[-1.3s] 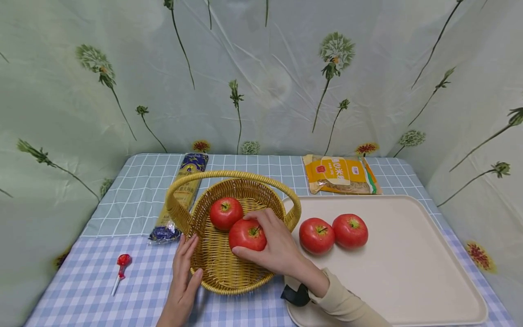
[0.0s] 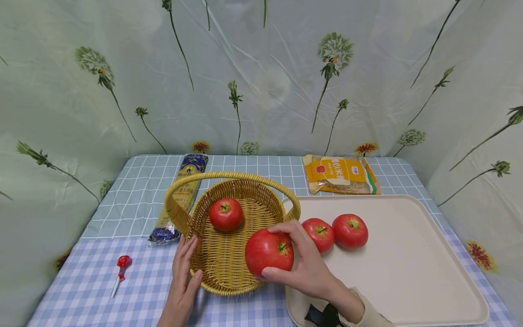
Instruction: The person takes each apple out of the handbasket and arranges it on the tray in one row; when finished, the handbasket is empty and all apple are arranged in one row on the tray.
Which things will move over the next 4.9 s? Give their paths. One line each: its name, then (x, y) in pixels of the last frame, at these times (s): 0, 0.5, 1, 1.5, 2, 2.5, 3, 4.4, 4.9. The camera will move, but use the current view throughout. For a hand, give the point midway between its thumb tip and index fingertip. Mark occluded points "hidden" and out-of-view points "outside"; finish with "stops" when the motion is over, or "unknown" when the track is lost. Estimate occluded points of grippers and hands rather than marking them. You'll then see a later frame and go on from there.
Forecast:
red apple: (269, 253) (296, 248) (316, 240) (332, 231) (347, 225) (366, 221) (383, 219) (386, 224) (386, 226)
right hand: (263, 252) (295, 245) (316, 235) (335, 226) (352, 217) (371, 213) (388, 210) (387, 217) (386, 219)

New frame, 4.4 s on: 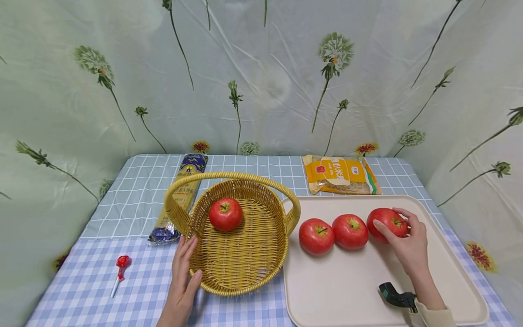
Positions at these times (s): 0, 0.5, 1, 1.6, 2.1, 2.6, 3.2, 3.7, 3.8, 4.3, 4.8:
right hand: (387, 217) (386, 219) (383, 221) (381, 221) (381, 222) (388, 218) (394, 220) (348, 229) (339, 231) (291, 244) (252, 245)

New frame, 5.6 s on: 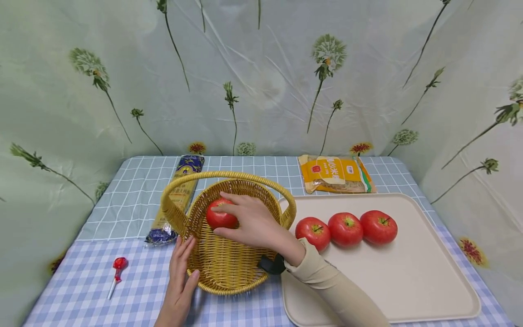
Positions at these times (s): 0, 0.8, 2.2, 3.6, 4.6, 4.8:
red apple: (222, 215) (221, 217) (221, 217) (223, 221) (226, 228) (230, 233)
right hand: (211, 221) (211, 215) (210, 218) (212, 220) (214, 226) (218, 231)

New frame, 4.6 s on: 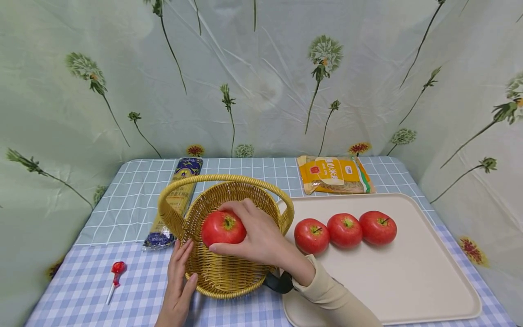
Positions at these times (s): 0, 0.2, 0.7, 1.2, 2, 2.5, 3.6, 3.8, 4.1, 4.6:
red apple: (224, 231) (228, 235) (239, 244) (259, 243) (296, 229) (330, 217) (376, 206) (383, 206) (395, 204) (410, 204)
right hand: (211, 229) (215, 234) (227, 242) (251, 239) (297, 224) (333, 213) (381, 200) (389, 200) (401, 198) (416, 200)

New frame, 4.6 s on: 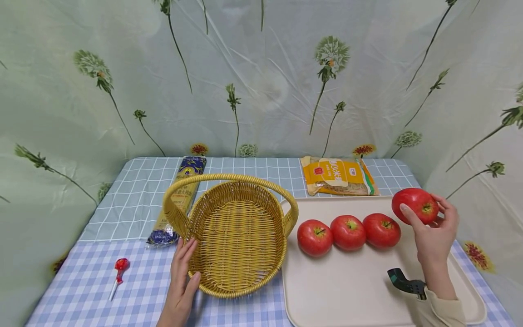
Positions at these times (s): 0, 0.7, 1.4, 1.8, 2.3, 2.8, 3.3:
red apple: (414, 207) (418, 216) (415, 221) stops
right hand: (421, 203) (423, 207) (419, 212) (419, 215) stops

